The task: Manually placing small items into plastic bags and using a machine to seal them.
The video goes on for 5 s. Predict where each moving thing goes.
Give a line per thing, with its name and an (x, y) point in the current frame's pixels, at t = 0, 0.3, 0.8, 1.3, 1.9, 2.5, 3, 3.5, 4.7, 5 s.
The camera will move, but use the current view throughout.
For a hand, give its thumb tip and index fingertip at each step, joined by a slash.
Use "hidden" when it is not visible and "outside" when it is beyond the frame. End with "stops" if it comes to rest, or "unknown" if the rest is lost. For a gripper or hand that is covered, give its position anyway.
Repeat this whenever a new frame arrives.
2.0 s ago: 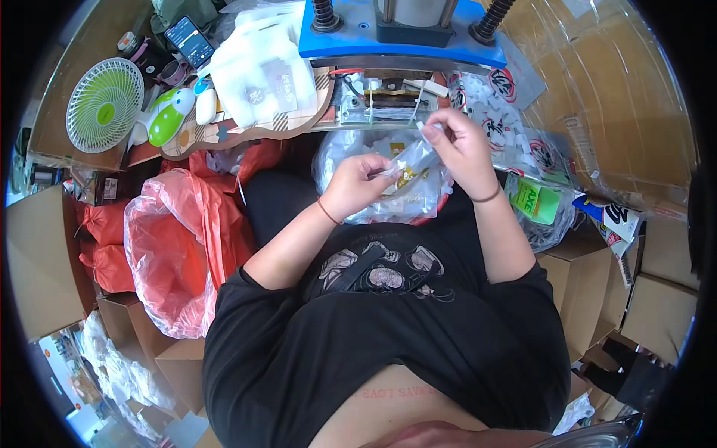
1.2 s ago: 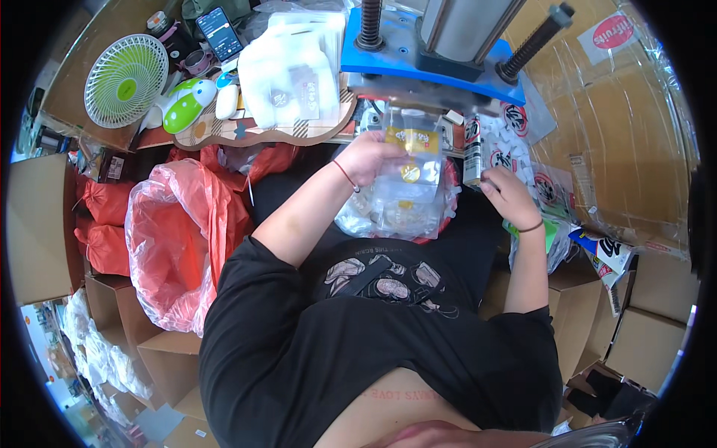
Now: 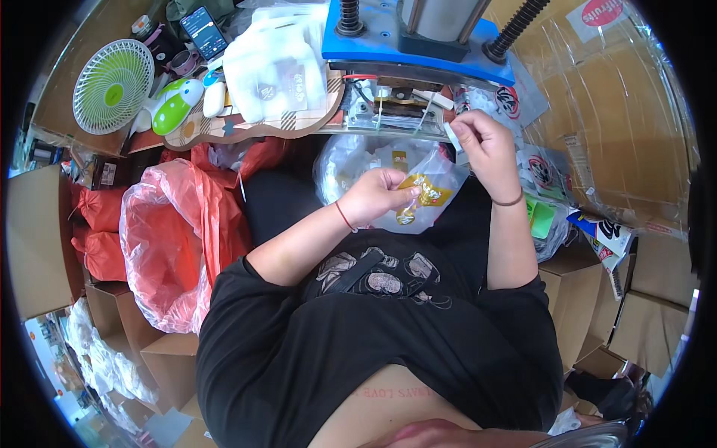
clear pouch with gold label: (426, 193) (427, 202) (400, 145) (398, 145) hidden hidden hidden hidden hidden hidden
clear pouch with gold label: hidden hidden (281, 90) (322, 113) (410, 166) (430, 205) (432, 207) (403, 144) hidden hidden
clear pouch with gold label: hidden hidden hidden hidden hidden hidden hidden (278, 87) (418, 190) (404, 143)
white plastic spout: (454, 134) (443, 154) hidden hidden hidden hidden hidden hidden hidden hidden
white plastic spout: hidden hidden hidden hidden (446, 142) (459, 164) (457, 164) hidden hidden hidden
left hand: (418, 192)/(419, 198) (427, 196)/(435, 195) (382, 126)/(371, 114) (303, 136)/(309, 119) (383, 182)/(384, 180) (418, 201)/(428, 205) (421, 208)/(431, 210) (391, 130)/(389, 127) (419, 189)/(427, 184) (388, 124)/(383, 118)
right hand: (449, 131)/(452, 130) (451, 140)/(448, 139) (477, 153)/(477, 131) (474, 131)/(474, 111) (457, 143)/(450, 131) (468, 163)/(461, 159) (462, 165)/(454, 154) (486, 139)/(486, 128) (482, 145)/(480, 126) (493, 160)/(495, 139)

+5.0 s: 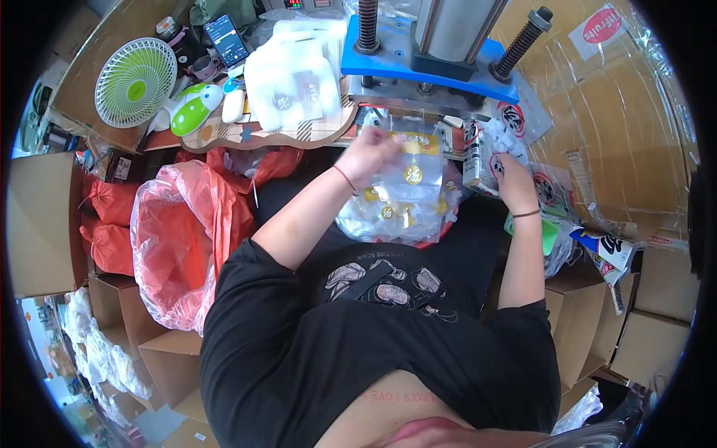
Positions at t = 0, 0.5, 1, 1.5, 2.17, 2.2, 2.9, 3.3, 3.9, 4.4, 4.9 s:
clear pouch with gold label: (296, 97) (328, 120) (421, 181) (415, 163) (410, 159) (410, 159) hidden hidden hidden hidden hidden
clear pouch with gold label: hidden hidden hidden (297, 97) (317, 113) (326, 125) (430, 190) (437, 216) (412, 163) (412, 163) hidden
clear pouch with gold label: hidden hidden hidden hidden hidden hidden hidden hidden (295, 99) (367, 146) (439, 203)
white plastic spout: hidden hidden (440, 148) (418, 120) hidden hidden hidden hidden hidden hidden hidden
white plastic spout: hidden hidden hidden hidden (481, 154) (469, 156) (455, 148) (457, 170) hidden hidden hidden
white plastic spout: hidden hidden hidden hidden hidden hidden hidden hidden hidden (450, 163) (464, 153)
left hand: (398, 139)/(394, 134) (320, 140)/(321, 125) (402, 191)/(405, 189) (413, 171)/(421, 167) (320, 138)/(323, 134) (317, 135)/(323, 136) (415, 182)/(422, 193) (430, 210)/(437, 213) (369, 122)/(354, 112) (354, 154)/(359, 151) (426, 202)/(430, 206)
right hand: (499, 177)/(501, 157) (489, 157)/(491, 146) (443, 155)/(440, 144) (506, 174)/(510, 158) (484, 164)/(483, 149) (474, 163)/(472, 149) (448, 149)/(452, 139) (458, 168)/(456, 157) (491, 154)/(494, 140) (455, 158)/(457, 152) (456, 154)/(459, 151)

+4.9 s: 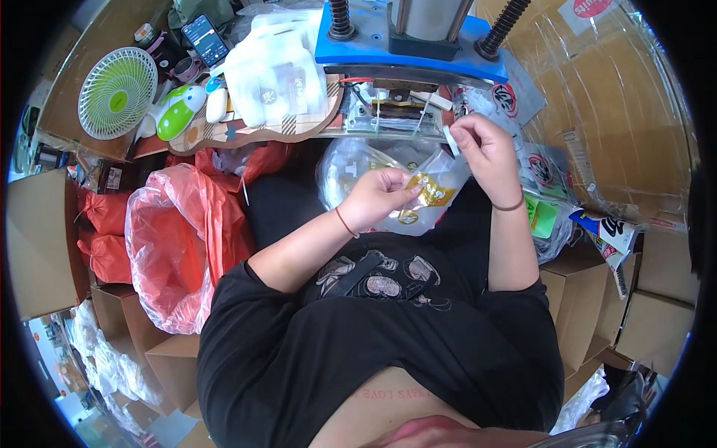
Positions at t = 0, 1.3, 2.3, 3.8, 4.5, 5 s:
clear pouch with gold label: (429, 192) (399, 150) hidden hidden hidden hidden
clear pouch with gold label: (280, 92) (332, 129) (399, 148) hidden hidden hidden
clear pouch with gold label: hidden hidden (280, 92) (402, 149) (401, 148) hidden
clear pouch with gold label: hidden hidden hidden (278, 92) (366, 136) (419, 191)
white plastic spout: hidden hidden hidden hidden (419, 160) (432, 142)
left hand: (416, 190)/(421, 194) (325, 144)/(329, 137) (402, 141)/(407, 139) (402, 137)/(406, 137) (352, 151)/(353, 146) (415, 196)/(425, 190)
right hand: (444, 139)/(447, 136) (492, 135)/(495, 126) (491, 128)/(497, 126) (476, 167)/(477, 160) (428, 151)/(427, 148) (459, 134)/(451, 123)

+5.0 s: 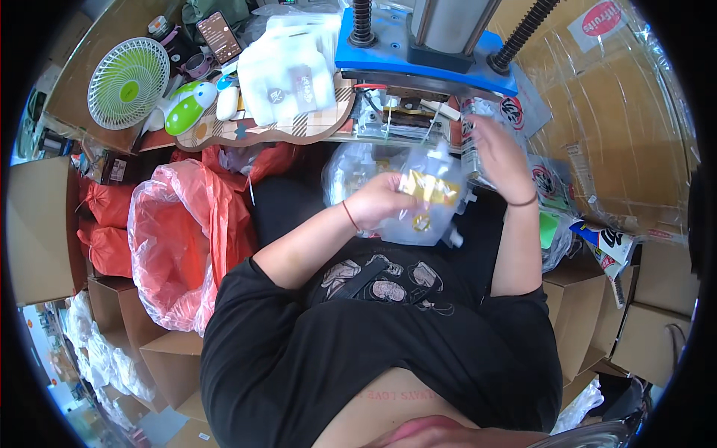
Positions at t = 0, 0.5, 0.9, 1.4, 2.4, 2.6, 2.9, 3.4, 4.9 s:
clear pouch with gold label: (426, 197) (407, 154) (407, 154) hidden hidden hidden hidden hidden hidden
clear pouch with gold label: hidden (288, 95) (316, 119) (346, 141) (423, 204) (426, 211) (416, 187) (407, 157) hidden
clear pouch with gold label: hidden hidden hidden hidden hidden hidden (293, 93) (295, 93) (406, 158)
white plastic spout: hidden hidden hidden (497, 146) (442, 161) (450, 172) (427, 140) hidden hidden
pile of clear spouted pouches: (375, 183) (375, 183) (375, 183) (402, 191) (381, 160) stops
left hand: (422, 202)/(432, 197) (328, 98)/(302, 77) (322, 150)/(326, 141) (397, 221)/(405, 211) (412, 198)/(420, 203) (421, 204)/(431, 209) (415, 196)/(422, 189) (329, 111)/(310, 88) (327, 107)/(306, 87)
right hand: (468, 143)/(460, 132) (490, 138)/(487, 118) (490, 155)/(486, 138) (493, 152)/(498, 141) (443, 153)/(444, 155) (448, 159)/(449, 161) (495, 162)/(500, 152) (502, 186)/(499, 174) (488, 151)/(489, 138)

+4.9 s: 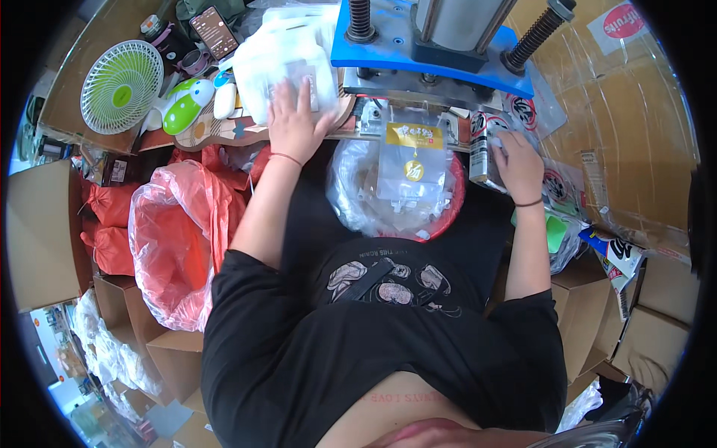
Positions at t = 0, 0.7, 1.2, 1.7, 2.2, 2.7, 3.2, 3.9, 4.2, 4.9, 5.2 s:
clear pouch with gold label: (291, 90) (416, 170) (438, 205) (413, 155) (414, 155) hidden hidden hidden hidden hidden hidden
clear pouch with gold label: hidden hidden hidden (288, 89) (353, 131) (434, 204) (446, 208) (415, 156) (415, 156) hidden hidden
clear pouch with gold label: hidden hidden hidden hidden hidden hidden (291, 87) (307, 110) (376, 144) (438, 203) (440, 201)
white plastic spout: (495, 141) (436, 130) (459, 161) hidden hidden hidden hidden hidden hidden hidden hidden
white plastic spout: hidden hidden hidden hidden hidden hidden hidden (487, 150) (435, 158) (460, 157) (461, 157)
left hand: (328, 104)/(306, 83) (406, 176)/(411, 179) (431, 198)/(441, 201) (399, 136)/(400, 133) (337, 143)/(334, 129) (426, 192)/(433, 197) (439, 205)/(449, 205) (328, 123)/(314, 103) (359, 157)/(360, 151) (435, 193)/(439, 200) (433, 194)/(439, 200)
right hand: (498, 151)/(500, 137) (444, 127)/(442, 125) (461, 157)/(454, 148) (490, 189)/(492, 174) (471, 160)/(469, 152) (453, 158)/(452, 149) (473, 152)/(470, 144) (483, 151)/(485, 148) (437, 156)/(437, 152) (462, 148)/(465, 151) (465, 149)/(468, 148)

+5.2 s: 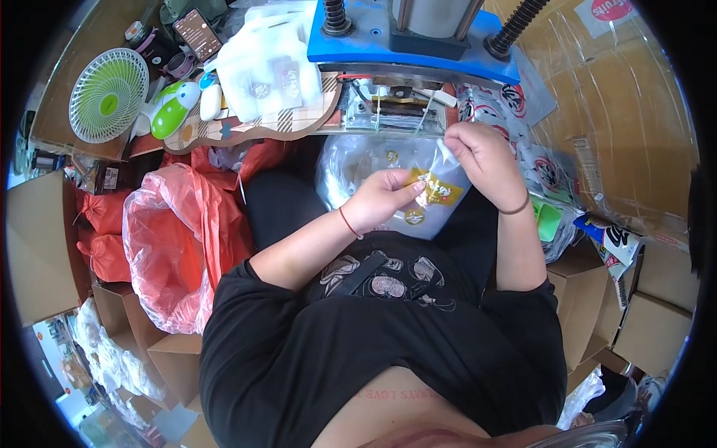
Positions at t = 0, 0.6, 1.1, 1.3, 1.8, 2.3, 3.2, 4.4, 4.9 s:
clear pouch with gold label: (428, 193) (403, 148) (401, 148) hidden hidden hidden hidden hidden hidden
clear pouch with gold label: hidden (273, 86) (337, 130) (391, 153) (419, 202) (397, 175) (405, 145) hidden hidden
clear pouch with gold label: hidden hidden hidden hidden hidden hidden (277, 85) (406, 169) (404, 143)
white plastic spout: hidden hidden (438, 151) (420, 131) (438, 153) (398, 135) (407, 95) hidden hidden
white plastic spout: hidden hidden hidden hidden hidden hidden (492, 143) (415, 127) hidden
left hand: (422, 186)/(429, 192) (393, 130)/(389, 123) (326, 141)/(329, 135) (364, 164)/(366, 162) (419, 200)/(428, 206) (396, 188)/(396, 192) (399, 134)/(409, 129) (390, 181)/(395, 176) (401, 140)/(406, 138)
right hand: (453, 139)/(457, 138) (487, 149)/(486, 133) (449, 142)/(447, 132) (428, 131)/(426, 131) (474, 148)/(473, 129) (482, 135)/(484, 117) (488, 148)/(491, 133) (427, 133)/(424, 122) (479, 171)/(484, 157)

